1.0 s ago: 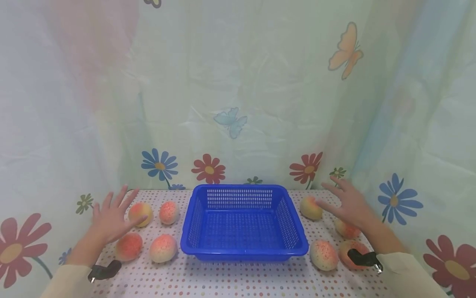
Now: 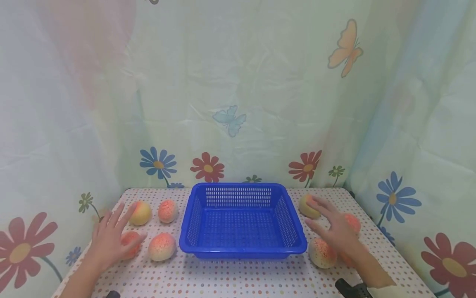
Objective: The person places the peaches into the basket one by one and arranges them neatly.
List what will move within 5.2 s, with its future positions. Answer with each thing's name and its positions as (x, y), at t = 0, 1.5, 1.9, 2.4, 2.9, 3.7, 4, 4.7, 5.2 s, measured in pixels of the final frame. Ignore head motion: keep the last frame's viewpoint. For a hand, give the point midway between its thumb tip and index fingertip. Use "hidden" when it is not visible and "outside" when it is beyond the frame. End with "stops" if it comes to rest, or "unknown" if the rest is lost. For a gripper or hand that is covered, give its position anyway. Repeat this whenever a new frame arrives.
small red-orange peach: (129, 245) (129, 245) (129, 245) (129, 245) (129, 245) (128, 244) (128, 244) (131, 240) (137, 231)
left hand: (150, 220) (136, 231) (135, 232) (134, 234) (137, 237) (140, 237) (140, 238) (143, 233) (148, 225)
right hand: (317, 210) (310, 219) (309, 222) stops

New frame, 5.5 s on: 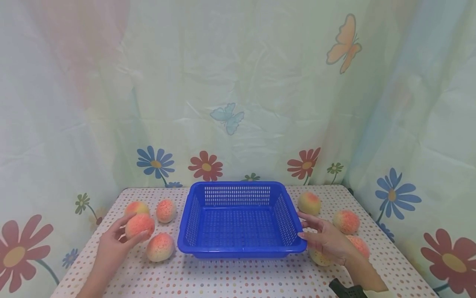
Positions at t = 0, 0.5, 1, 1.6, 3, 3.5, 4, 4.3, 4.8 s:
small red-orange peach: (140, 227) (156, 217) (177, 207) (195, 198) (236, 187) (246, 189) (256, 192) (263, 198) (267, 203)
left hand: (151, 220) (169, 210) (189, 202) (208, 193) (249, 184) (259, 184) (269, 188) (276, 195) (280, 201)

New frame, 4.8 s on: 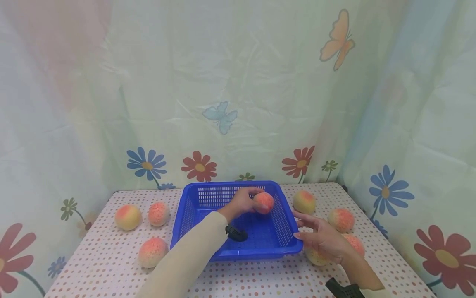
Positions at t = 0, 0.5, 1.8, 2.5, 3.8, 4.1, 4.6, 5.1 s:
left hand: (275, 201) (273, 203) (268, 200) (249, 188) (194, 196) (178, 200) (156, 207) (158, 226)

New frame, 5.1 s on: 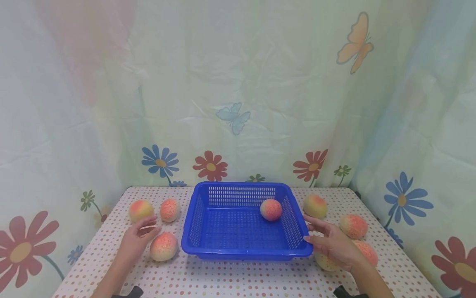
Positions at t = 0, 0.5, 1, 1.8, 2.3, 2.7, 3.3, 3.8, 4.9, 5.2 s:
pale peach with pink speckles: (164, 247) (164, 247) (163, 247) (163, 247) (162, 246) (159, 242) (159, 233) (166, 223) (196, 208) (202, 204)
left hand: (169, 222) (173, 232) (175, 238) (177, 241) (175, 240) (171, 236) (170, 227) (176, 218) (205, 203) (212, 199)

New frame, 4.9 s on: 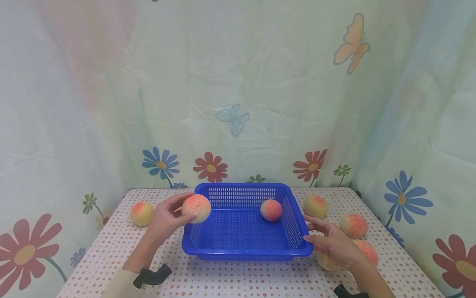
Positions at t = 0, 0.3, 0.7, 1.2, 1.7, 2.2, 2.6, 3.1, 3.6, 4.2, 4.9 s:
pale peach with pink speckles: (196, 209) (202, 205) (209, 200) (218, 195) (228, 191) (236, 192) (238, 193) (239, 195) (241, 200) (241, 209) (241, 209)
left hand: (206, 204) (212, 200) (219, 195) (228, 191) (239, 187) (247, 187) (250, 188) (251, 190) (252, 197) (251, 206) (250, 205)

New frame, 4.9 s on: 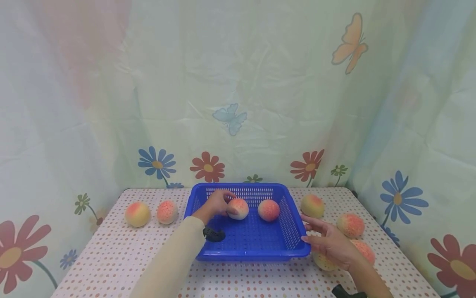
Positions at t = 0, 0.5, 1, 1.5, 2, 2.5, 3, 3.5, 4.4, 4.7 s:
left hand: (247, 205) (244, 200) (240, 195) (228, 201) (210, 206) (176, 205) (150, 205) (139, 204) (147, 203) (148, 205)

